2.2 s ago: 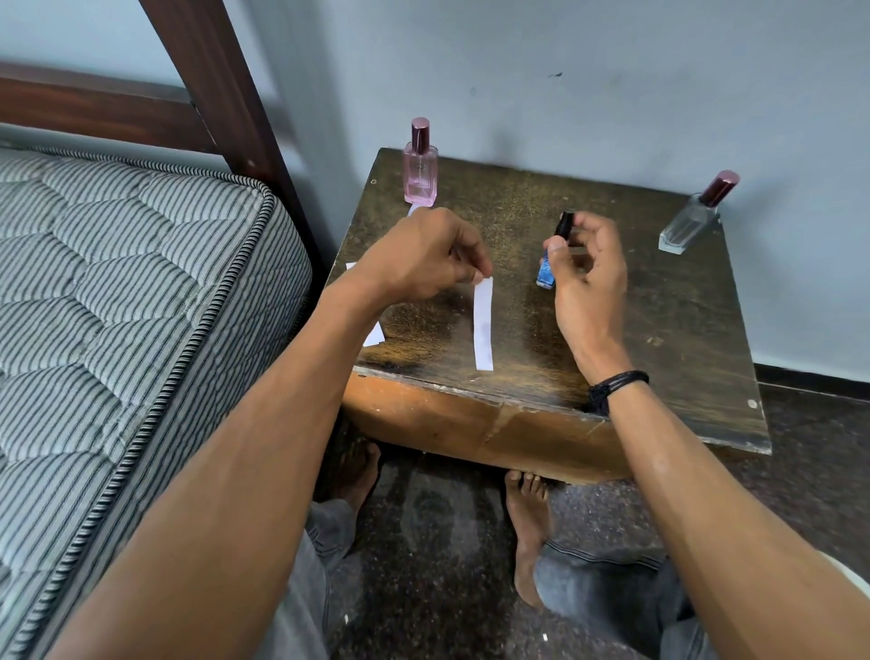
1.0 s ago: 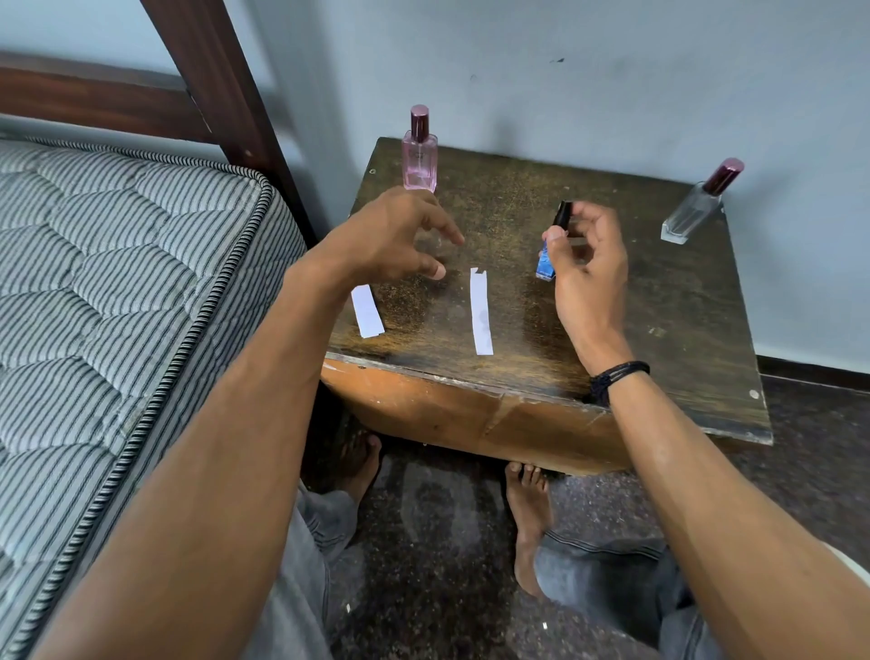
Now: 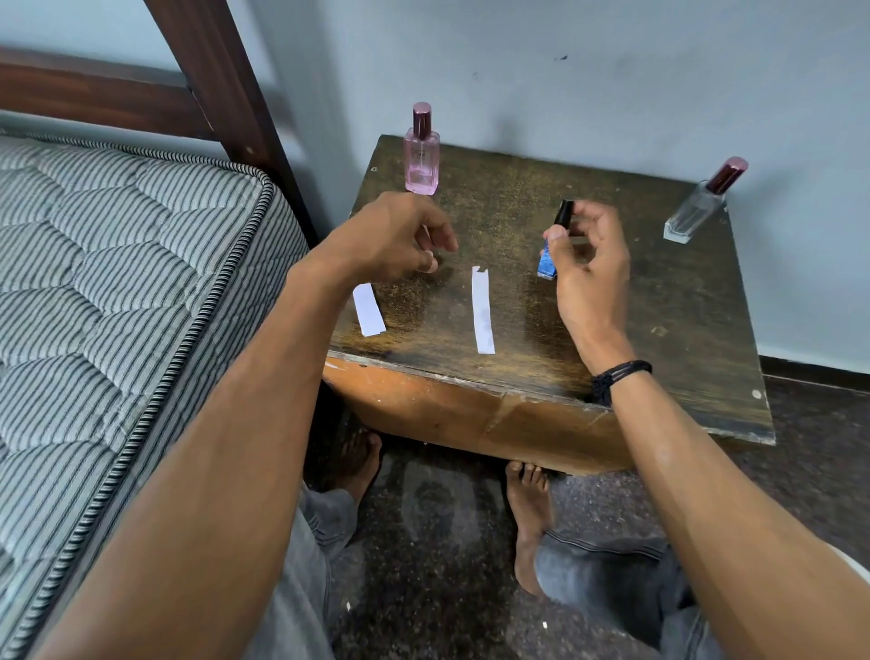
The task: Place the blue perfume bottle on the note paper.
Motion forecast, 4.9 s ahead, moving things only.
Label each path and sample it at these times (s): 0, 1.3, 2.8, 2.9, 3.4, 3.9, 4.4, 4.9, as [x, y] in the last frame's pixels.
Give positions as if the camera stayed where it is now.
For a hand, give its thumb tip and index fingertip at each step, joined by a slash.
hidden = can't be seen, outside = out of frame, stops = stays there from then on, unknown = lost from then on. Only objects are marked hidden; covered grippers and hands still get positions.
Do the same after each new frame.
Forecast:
small blue perfume bottle: [551, 250] [518, 259] [521, 259] [522, 260] [525, 255] [458, 235] [425, 239] [427, 244]
small clear plastic cap: hidden [504, 218] hidden hidden hidden hidden [416, 198] [426, 205]
left hand: [433, 267]/[453, 251] [504, 223]/[502, 199] [501, 248]/[504, 232] [502, 251]/[502, 235] [506, 245]/[509, 230] [457, 209]/[460, 182] [435, 214]/[439, 193] [442, 226]/[446, 204]
right hand: [557, 231]/[566, 213] [511, 256]/[509, 234] [509, 265]/[533, 231] [511, 264]/[541, 236] [515, 254]/[551, 234] [460, 241]/[475, 227] [473, 264]/[473, 258] [477, 266]/[475, 266]

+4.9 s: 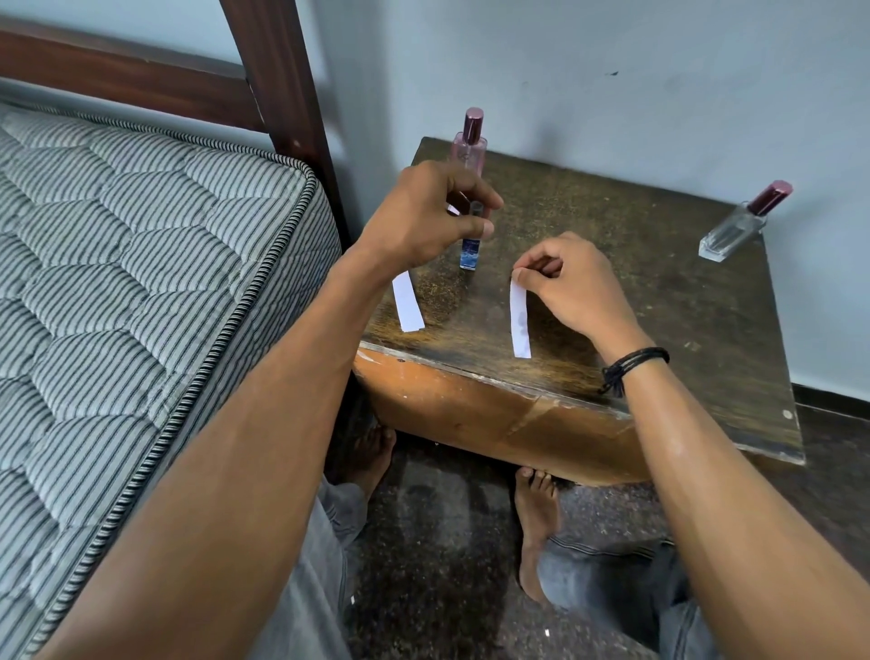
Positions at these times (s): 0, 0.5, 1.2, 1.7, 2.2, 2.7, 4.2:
white paper strip: [519, 316] [525, 308] [616, 227] [594, 274] [578, 245] stops
left hand: [488, 229]/[494, 209] [501, 242]/[507, 204] [485, 152]/[502, 146] [560, 248]/[575, 252] [544, 293]/[549, 279] [560, 296]/[559, 272] [555, 292]/[568, 295]
right hand: [516, 271]/[514, 271] [532, 257]/[530, 260] [652, 174]/[653, 169] [603, 223]/[601, 223] [584, 209]/[582, 210] [581, 208]/[577, 209] [588, 226]/[581, 229]

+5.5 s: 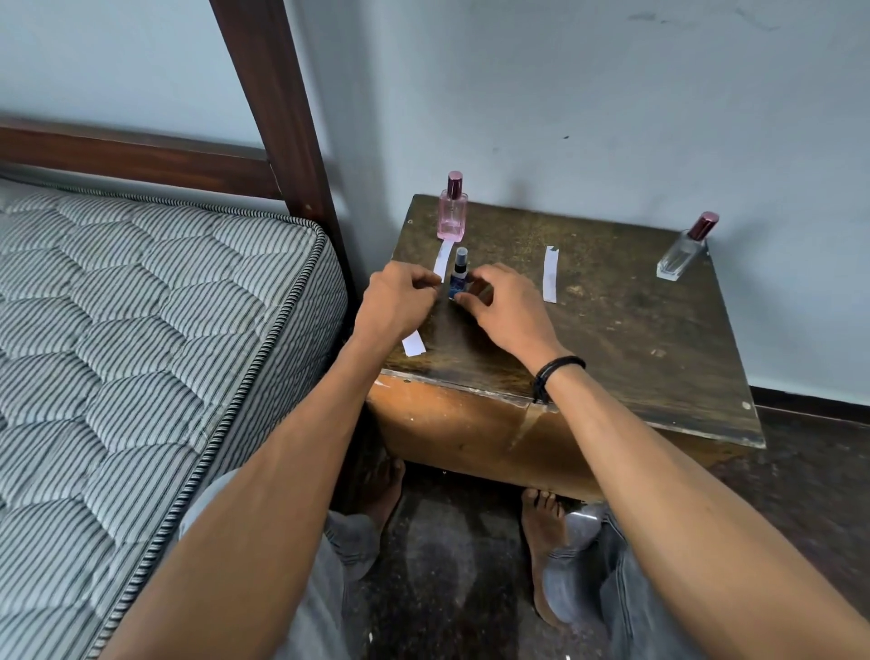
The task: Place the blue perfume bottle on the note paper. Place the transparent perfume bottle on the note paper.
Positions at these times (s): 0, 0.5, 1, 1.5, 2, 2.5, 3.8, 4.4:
small blue perfume bottle: [458, 279] [477, 273] [526, 252] [560, 240] stops
small clear plastic cap: [462, 254] [482, 248] [533, 228] [570, 214] stops
left hand: [429, 291]/[441, 278] [446, 293]/[469, 274] [500, 286]/[520, 257] [534, 284]/[551, 248] [532, 288]/[549, 247] [542, 288]/[545, 247] [501, 278]/[509, 252] [380, 271]/[394, 258]
right hand: [457, 294]/[468, 277] [480, 287]/[482, 278] [526, 265]/[527, 256] [559, 251]/[559, 242] [557, 246]/[556, 237] [557, 246]/[555, 238] [580, 282]/[575, 260] [538, 314]/[531, 293]

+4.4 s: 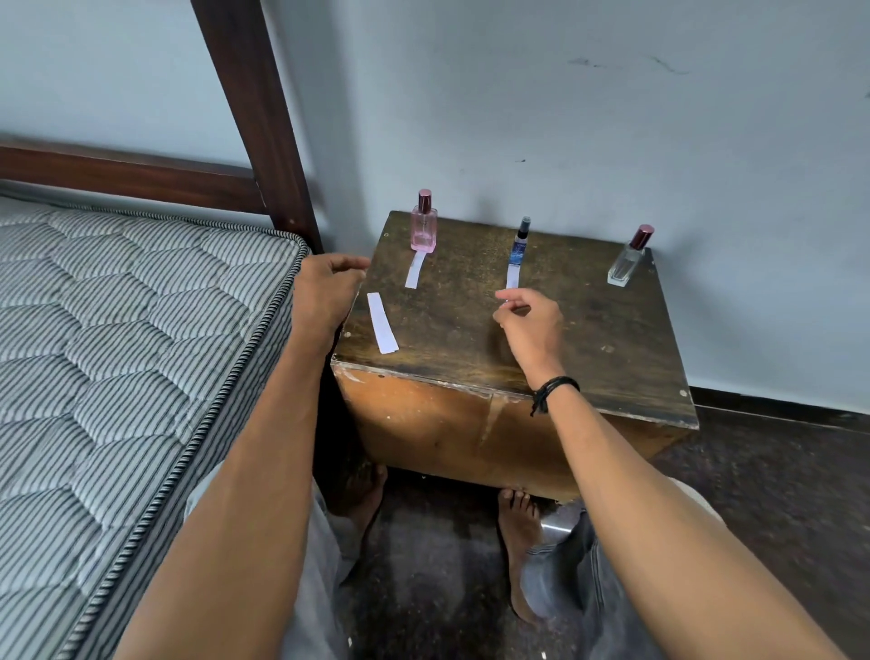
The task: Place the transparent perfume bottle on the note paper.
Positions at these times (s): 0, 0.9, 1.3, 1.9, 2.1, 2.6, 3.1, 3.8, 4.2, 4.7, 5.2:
white paper strip: [381, 323] [381, 323] [381, 323] [378, 320] [378, 321] [375, 318] [389, 297] [398, 292] [394, 289] [412, 288] [414, 291]
left hand: [358, 275]/[371, 264] [348, 284]/[355, 282] [354, 300]/[359, 288] [368, 331]/[370, 289] [369, 331]/[369, 289] [370, 331]/[370, 289] [382, 314]/[372, 281] [386, 296]/[381, 294] [391, 294]/[381, 293] [387, 305]/[385, 292] [384, 308]/[390, 289]
right hand: [502, 314]/[495, 296] [412, 313]/[406, 306] [393, 327]/[393, 319] [388, 346]/[382, 320] [386, 345]/[381, 319] [386, 325]/[382, 313] [404, 304]/[399, 295] [412, 293]/[404, 294] [401, 302]/[404, 289] [426, 291]/[421, 288] [430, 293]/[425, 297]

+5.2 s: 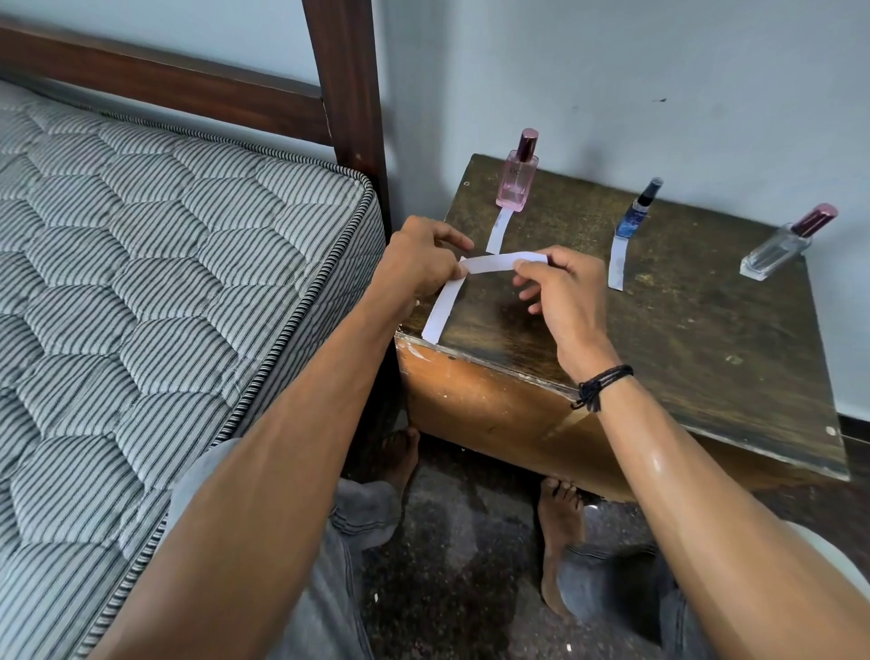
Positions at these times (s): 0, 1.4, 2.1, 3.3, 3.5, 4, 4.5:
white paper strip: [504, 261] [677, 288] [689, 343] stops
transparent glass perfume bottle: [774, 253] [774, 253] [774, 253] [775, 255] [777, 253] [776, 263] [776, 298]
metallic pink bottle cap: [814, 219] [814, 219] [814, 219] [812, 220] [813, 220] [816, 232] [828, 268]
left hand: [461, 276]/[471, 254] [541, 258]/[538, 256] [658, 327]/[655, 295] [658, 285]/[655, 281] [667, 278]/[661, 275] [674, 283]/[671, 280] [671, 283]/[667, 281]
right hand: [522, 265]/[515, 269] [693, 288]/[682, 277] [739, 353]/[686, 334] [753, 264]/[794, 251] [756, 247]/[785, 238] [759, 262]/[780, 247] [756, 301]/[779, 283]

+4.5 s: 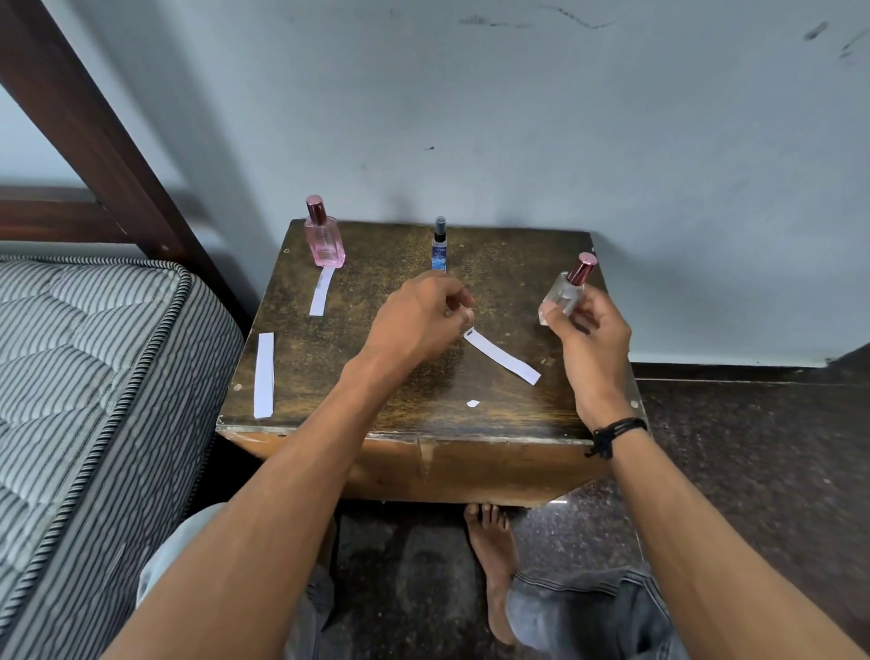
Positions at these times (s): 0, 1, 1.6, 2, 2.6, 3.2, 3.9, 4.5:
white paper strip: [502, 357] [502, 357] [502, 357] [502, 357] [502, 357] [506, 359] [494, 342] [487, 344]
transparent glass perfume bottle: [561, 299] [519, 303] [510, 303] [520, 301] [529, 298] [536, 309] [531, 343] [511, 345]
metallic pink bottle cap: [582, 268] [510, 268] [463, 247] [454, 292] [442, 327] hidden hidden hidden
left hand: [471, 309]/[470, 306] [504, 279]/[494, 243] [461, 245]/[455, 230] [462, 290]/[452, 278] [448, 348]/[452, 322] [475, 328]/[463, 324] [458, 303]/[467, 303] [476, 301]/[477, 302]
right hand: [546, 306]/[560, 286] [507, 310]/[511, 290] [498, 320]/[505, 294] [510, 302]/[514, 277] [531, 291]/[519, 276] [533, 304]/[533, 267] [516, 337]/[504, 288] [486, 344]/[485, 311]

